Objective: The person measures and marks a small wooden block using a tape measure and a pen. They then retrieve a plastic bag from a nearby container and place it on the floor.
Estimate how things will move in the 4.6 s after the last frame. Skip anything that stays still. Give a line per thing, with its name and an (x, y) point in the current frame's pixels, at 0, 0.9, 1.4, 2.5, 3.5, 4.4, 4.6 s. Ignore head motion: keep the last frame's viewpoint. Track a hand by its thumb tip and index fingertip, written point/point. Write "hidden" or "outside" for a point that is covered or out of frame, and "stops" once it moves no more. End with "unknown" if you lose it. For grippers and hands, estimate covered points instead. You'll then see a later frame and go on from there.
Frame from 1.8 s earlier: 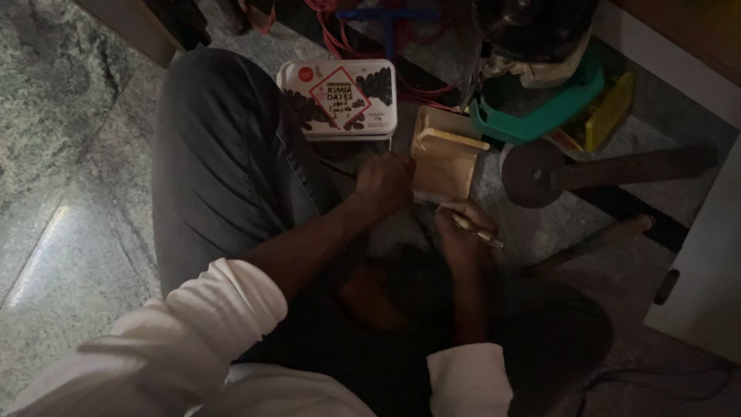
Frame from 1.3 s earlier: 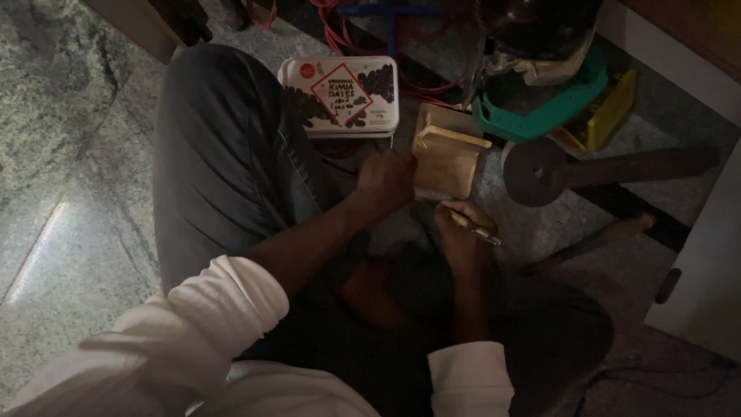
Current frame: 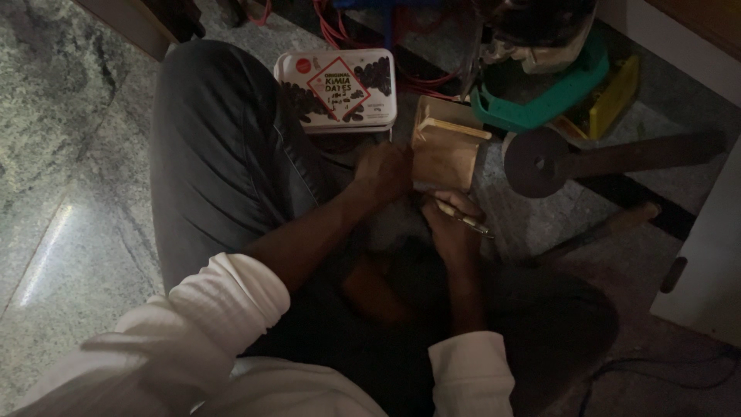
slim gold metallic pen: (463, 217) (480, 217) (514, 225) (485, 222) (530, 230) (512, 220) (511, 219)
right hand: (426, 201)/(431, 195) (448, 202)/(449, 199) (476, 197)/(473, 198) (447, 200)/(449, 200) (488, 205)/(490, 205) (475, 202)/(476, 203) (480, 204)/(480, 204)

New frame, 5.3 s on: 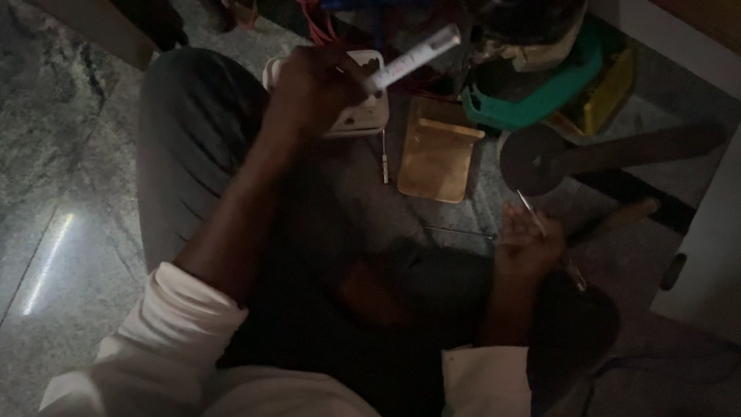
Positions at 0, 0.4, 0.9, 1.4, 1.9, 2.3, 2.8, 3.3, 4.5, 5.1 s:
tape measure with white blade: (391, 72) (418, 154) (433, 184) stops
slim gold metallic pen: (549, 237) (555, 243) (551, 237) (521, 227) (511, 222) (507, 220) (504, 220) (505, 218) (488, 217) (478, 214)
left hand: (361, 91)/(359, 87) (386, 149)/(372, 136) (422, 179)/(416, 166) (409, 171)/(413, 162) (408, 170)/(408, 159) (408, 169)/(410, 158) (408, 171)/(410, 157) (406, 172)/(410, 160) stops
right hand: (546, 217)/(531, 213) (546, 223)/(532, 230) (529, 215)/(526, 218) (490, 197)/(487, 199) (474, 200)/(476, 195) (473, 201)/(474, 192) (470, 202)/(472, 194) (474, 203)/(474, 196) (456, 201)/(458, 192) (447, 200)/(449, 193)

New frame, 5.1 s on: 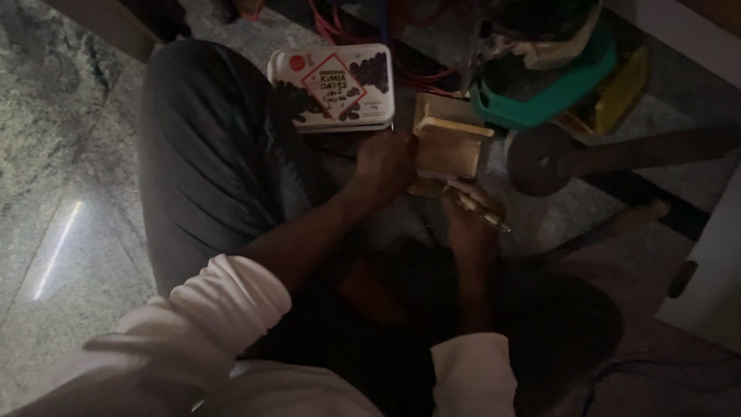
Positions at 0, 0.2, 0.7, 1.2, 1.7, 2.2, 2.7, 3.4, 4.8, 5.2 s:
tape measure with white blade: (430, 174) (429, 174) (428, 175) (429, 172) (428, 173) (440, 169) (400, 56) (438, 161) stops
slim gold metallic pen: (478, 208) (476, 209) (474, 207) (467, 203) (465, 204) (548, 204) (556, 226) (557, 226) (509, 202) (505, 203)
left hand: (407, 165)/(407, 156) (406, 165)/(404, 155) (407, 165)/(407, 152) (422, 174)/(406, 151) (431, 190)/(408, 153) (412, 155)/(414, 149) (366, 73)/(367, 67) (412, 153)/(409, 144) stops
right hand: (447, 194)/(449, 187) (444, 192)/(447, 186) (443, 192)/(448, 185) (437, 188)/(441, 185) (434, 190)/(436, 186) (563, 211)/(544, 197) (547, 215)/(540, 235) (544, 201)/(533, 197) (478, 181)/(480, 176) (475, 184)/(479, 179)

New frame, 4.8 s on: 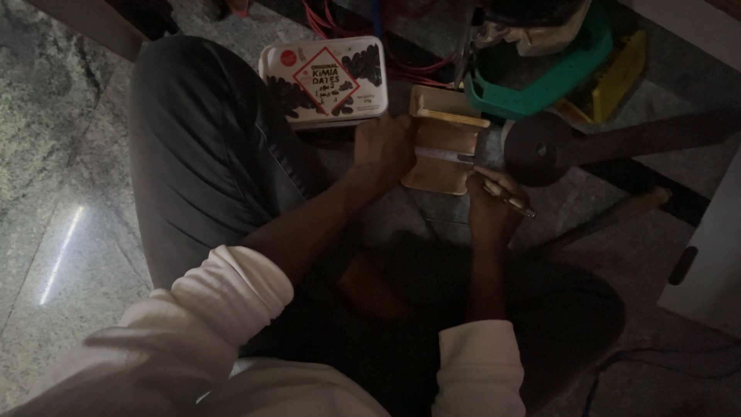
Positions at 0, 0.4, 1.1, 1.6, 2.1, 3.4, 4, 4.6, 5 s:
tape measure with white blade: (430, 153) (429, 154) (429, 153) (428, 151) (427, 151) (416, 131) (431, 144) stops
slim gold metallic pen: (505, 195) (501, 195) (483, 187) (461, 185) (459, 185) (559, 210) (539, 200) (466, 180) (462, 180)
left hand: (408, 140)/(406, 129) (407, 143)/(405, 132) (404, 140)/(399, 133) (401, 135)/(395, 132) (406, 140)/(396, 131) (380, 112)/(378, 107) (406, 138)/(404, 130) stops
right hand: (473, 174)/(476, 168) (471, 177)/(474, 172) (450, 169)/(455, 166) (433, 170)/(433, 163) (429, 169)/(430, 165) (560, 189)/(543, 183) (515, 175)/(512, 176) (436, 165)/(440, 156) (436, 164)/(436, 158)

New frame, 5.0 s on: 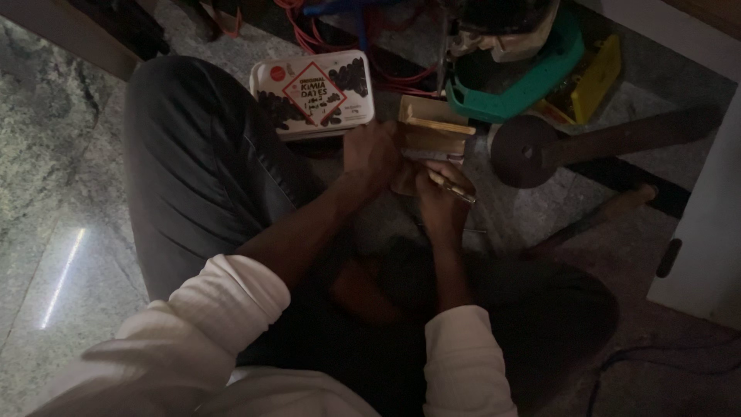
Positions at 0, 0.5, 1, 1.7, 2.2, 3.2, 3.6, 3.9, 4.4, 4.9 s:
tape measure with white blade: (417, 154) (415, 156) (423, 145) (416, 186) (415, 149) (429, 162) (433, 163) stops
slim gold metallic pen: (449, 185) (497, 196) (546, 210) (536, 210) (526, 202) (496, 194) (482, 183) (479, 183) (487, 198) (486, 188)
left hand: (396, 144)/(388, 138) (392, 146)/(388, 143) (394, 142)/(390, 135) (396, 184)/(390, 171) (390, 148)/(391, 148) (408, 160)/(395, 156) (410, 159)/(401, 157) (410, 159)/(393, 169) (411, 152)/(402, 154) (411, 151)/(406, 153)
right hand: (423, 171)/(423, 166) (456, 171)/(449, 165) (529, 183)/(522, 184) (521, 187)/(516, 189) (509, 168)/(503, 165) (483, 173)/(488, 167) (482, 168)/(480, 161) (483, 174)/(479, 164) (486, 177)/(479, 173) (485, 181)/(486, 175)

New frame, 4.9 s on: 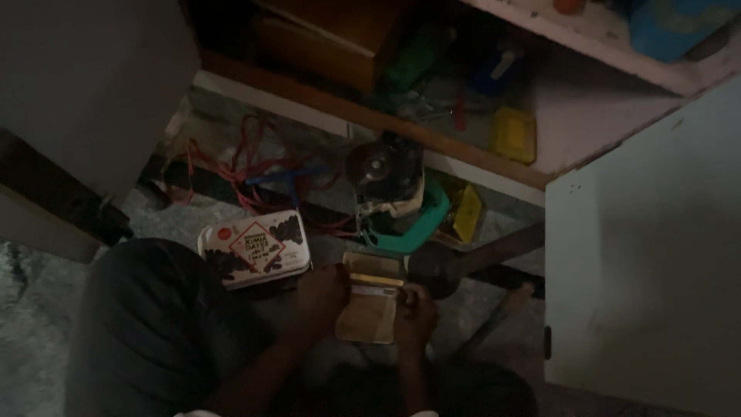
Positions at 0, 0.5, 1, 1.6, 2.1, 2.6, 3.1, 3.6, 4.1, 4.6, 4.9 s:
slim gold metallic pen: (409, 302) (409, 307) (409, 307) (402, 301) (429, 302) (431, 315) (424, 315) (420, 314) (416, 314) stops
right hand: (407, 296)/(407, 291) (402, 298)/(403, 293) (404, 296)/(403, 291) (403, 291)/(396, 291) (415, 291)/(416, 287) (406, 300)/(403, 299) (396, 305)/(396, 303) (392, 307)/(394, 301) (389, 305)/(389, 301) (380, 303)/(381, 301) (381, 304)/(381, 300)

